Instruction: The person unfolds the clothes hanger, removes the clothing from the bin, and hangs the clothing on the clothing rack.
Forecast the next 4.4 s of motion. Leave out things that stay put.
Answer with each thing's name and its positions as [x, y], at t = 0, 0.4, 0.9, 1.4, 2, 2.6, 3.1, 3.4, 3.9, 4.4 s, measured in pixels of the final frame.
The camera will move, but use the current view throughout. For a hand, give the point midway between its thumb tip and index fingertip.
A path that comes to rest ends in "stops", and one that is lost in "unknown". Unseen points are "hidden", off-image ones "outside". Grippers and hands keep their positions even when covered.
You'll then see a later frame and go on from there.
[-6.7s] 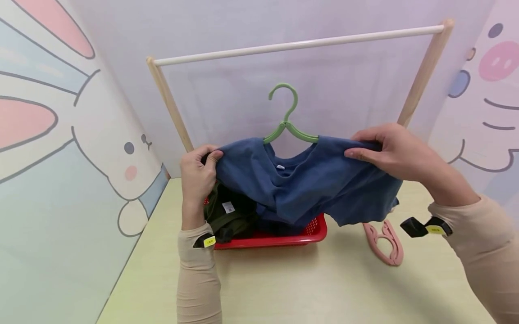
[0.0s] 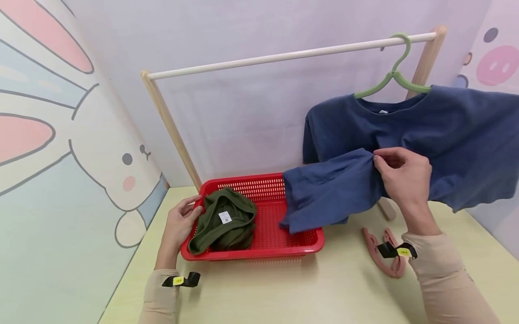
blue T-shirt: [389, 148] [386, 153] [383, 162] [383, 162] [383, 162] [382, 165] [383, 164] [388, 157] [392, 148] [389, 153]
right hand: [379, 153] [388, 147] [387, 145] [352, 155] [312, 191] [312, 198] [315, 201] [332, 185] [382, 158] [385, 154]

